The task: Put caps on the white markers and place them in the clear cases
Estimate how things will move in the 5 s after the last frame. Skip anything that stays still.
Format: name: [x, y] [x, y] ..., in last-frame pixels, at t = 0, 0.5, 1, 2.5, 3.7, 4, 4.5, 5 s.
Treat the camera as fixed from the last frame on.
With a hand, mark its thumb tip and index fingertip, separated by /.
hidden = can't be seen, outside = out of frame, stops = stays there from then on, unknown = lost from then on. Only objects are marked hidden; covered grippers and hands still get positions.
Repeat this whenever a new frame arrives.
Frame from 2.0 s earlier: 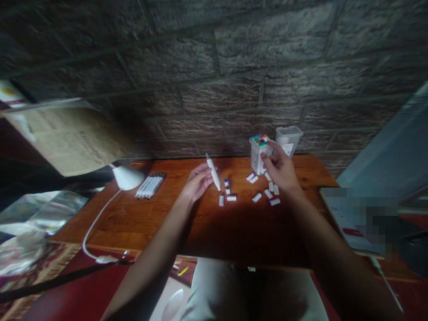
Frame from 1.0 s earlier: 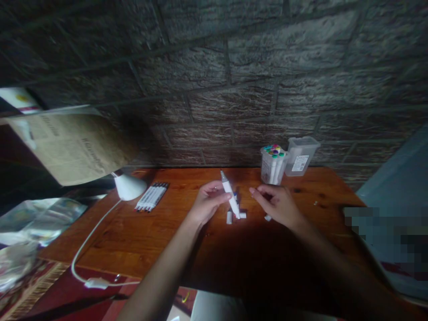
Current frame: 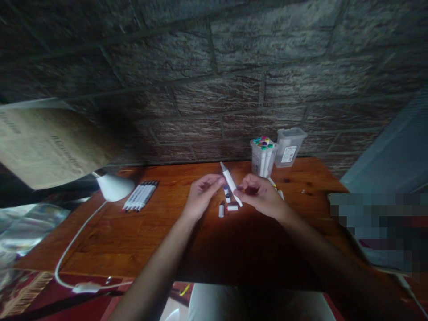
white marker with orange ends: [231, 183] [278, 157] [299, 152] [261, 183] [299, 161] [294, 163] [314, 149] [301, 151]
white cap with red end: [233, 208] [233, 208] [234, 206] [231, 187] [228, 185] [228, 187] [238, 193] [242, 203]
left hand: [224, 181]/[224, 181] [240, 200]/[242, 197] [234, 208]/[235, 208] [234, 194]/[234, 186] [234, 193]/[231, 186] [234, 195]/[231, 185] [238, 198]/[241, 191] [244, 207]/[248, 203]
right hand: [235, 193]/[245, 191] [282, 161]/[267, 154] [300, 146]/[277, 151] [244, 188]/[239, 186] [274, 163]/[270, 165] [270, 164]/[267, 166] [301, 144]/[294, 158] [290, 147]/[287, 159]

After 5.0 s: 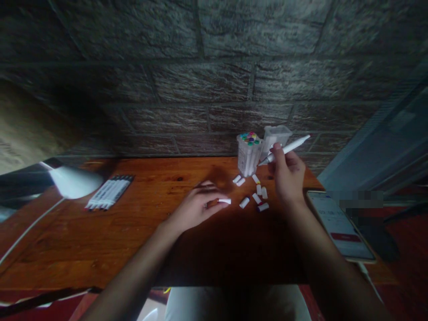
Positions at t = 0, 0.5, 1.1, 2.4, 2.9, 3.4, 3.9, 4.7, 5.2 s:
white marker with orange ends: [286, 149] [280, 149] [268, 155] [247, 172] [239, 191] [249, 162] [239, 171] [245, 176] [245, 182]
white cap with orange end: [259, 189] [259, 189] [259, 189] hidden [226, 190] [214, 174] [220, 183] [224, 183] [226, 191]
left hand: [227, 205]/[231, 201] [224, 206]/[228, 205] [223, 207]/[225, 206] [221, 191]/[222, 192] [222, 190]/[221, 186] [211, 180]/[209, 175] [218, 193]/[216, 186] [219, 191]/[221, 181] [221, 197]/[224, 187]
right hand: [276, 144]/[272, 157] [268, 147]/[268, 161] [257, 164]/[254, 167] [243, 186]/[241, 183] [234, 181]/[232, 180] [258, 157]/[255, 154] [246, 161]/[244, 164] [244, 163]/[255, 180] unknown

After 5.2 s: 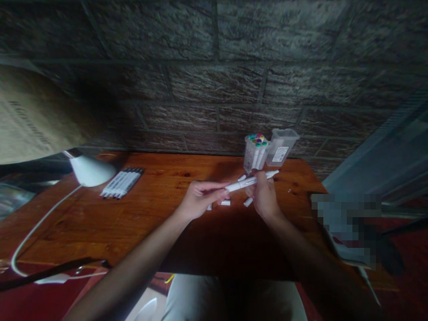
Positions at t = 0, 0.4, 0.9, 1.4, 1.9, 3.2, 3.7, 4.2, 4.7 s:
white marker with orange ends: [251, 181] [249, 172] [219, 162] [216, 164] [223, 168] [243, 192] [243, 197] stops
white cap with orange end: [232, 188] [230, 177] [202, 165] [197, 164] [203, 166] [218, 193] [219, 200] stops
white cap with orange end: [245, 181] [245, 181] [246, 182] [246, 169] [247, 169] [265, 189] [265, 194] stops
left hand: [228, 193]/[230, 184] [223, 180]/[226, 173] [200, 163]/[199, 169] [194, 160]/[195, 169] [198, 162]/[201, 166] [226, 193]/[221, 202] [232, 206]/[227, 210] stops

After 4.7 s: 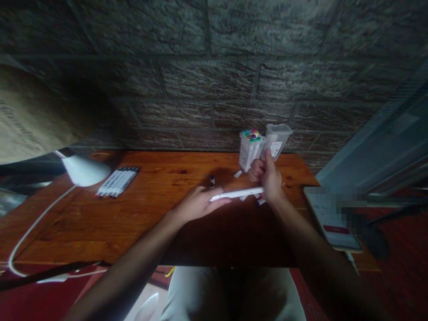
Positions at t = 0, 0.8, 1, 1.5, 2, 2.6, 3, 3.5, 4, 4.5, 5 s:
white marker with orange ends: [237, 193] [228, 174] [227, 171] [224, 178] [220, 166] [222, 164] [223, 165] [227, 165] [219, 170] [228, 166] [283, 111]
white cap with orange end: [215, 198] [208, 181] [209, 180] [202, 174] [195, 168] [199, 165] [200, 167] [204, 170] [198, 167] [220, 157] [300, 93]
white cap with orange end: [257, 190] [246, 167] [244, 165] [236, 175] [245, 164] [246, 162] [247, 164] [249, 160] [237, 172] [252, 150] [267, 129]
left hand: [228, 201]/[222, 202] [216, 183]/[219, 175] [216, 182]/[218, 176] [217, 184]/[220, 177] [207, 171]/[203, 164] [204, 168]/[201, 160] [204, 168]/[200, 163] [206, 172]/[203, 167] [202, 168]/[199, 162] [201, 164]/[205, 163] [196, 162]/[201, 164]
right hand: [272, 147]/[264, 174] [247, 158]/[247, 167] [241, 171]/[241, 162] [230, 186]/[228, 173] [244, 167]/[242, 162] [245, 164]/[244, 159] [244, 166]/[245, 160] [247, 162]/[247, 156] [235, 170]/[236, 169] [229, 174]/[227, 178] [276, 113]/[283, 106]

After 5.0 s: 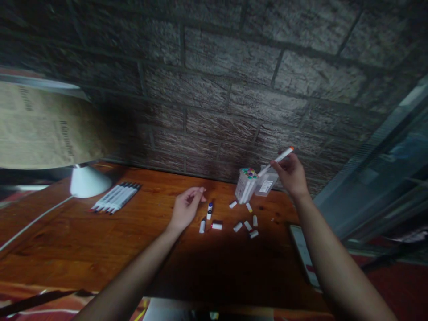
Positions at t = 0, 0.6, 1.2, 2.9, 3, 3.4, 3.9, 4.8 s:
white marker with orange ends: [276, 160] [256, 172] hidden hidden hidden hidden hidden hidden
white marker with purple ends: hidden hidden hidden hidden hidden [195, 187] [202, 195] [200, 196]
white cap with orange end: [288, 152] [258, 167] hidden hidden hidden hidden hidden hidden
left hand: [204, 190]/[206, 192] [204, 191]/[206, 194] [205, 192]/[207, 194] [138, 196]/[138, 195] [147, 196]/[144, 197] [197, 183]/[198, 187] [202, 191]/[202, 190] [200, 193]/[204, 182]
right hand: [270, 161]/[276, 157] [255, 170]/[256, 169] [254, 173]/[253, 172] [243, 196]/[243, 207] [243, 196]/[243, 207] [241, 196]/[240, 206] [237, 199]/[237, 209] [240, 232]/[236, 229]

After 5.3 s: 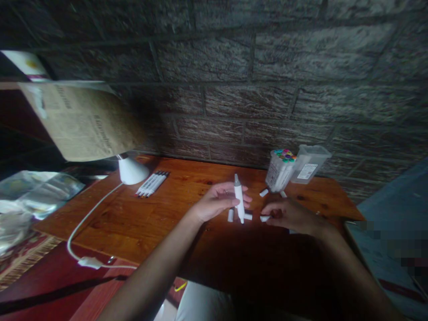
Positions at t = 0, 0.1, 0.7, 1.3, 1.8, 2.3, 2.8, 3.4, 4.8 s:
white marker with purple ends: [239, 199] [238, 199] [238, 190] [239, 190] [246, 204] [252, 208] [253, 201] [250, 186] [245, 189]
white cap with purple end: [293, 230] [293, 230] [293, 230] [290, 228] [287, 191] [267, 193] [269, 194] hidden hidden
left hand: [239, 203]/[245, 190] [239, 204]/[245, 190] [239, 190]/[241, 178] [240, 191]/[242, 178] [250, 208]/[252, 197] [255, 217]/[258, 204] [256, 209]/[256, 201] [249, 191]/[248, 199] [249, 190]/[246, 197]
right hand: [265, 221]/[262, 220] [264, 221]/[261, 218] [294, 206]/[292, 206] [291, 236]/[289, 231] [288, 195]/[284, 185] [274, 193]/[270, 184] [264, 197]/[266, 195] [262, 191]/[257, 195] [253, 196]/[243, 198]

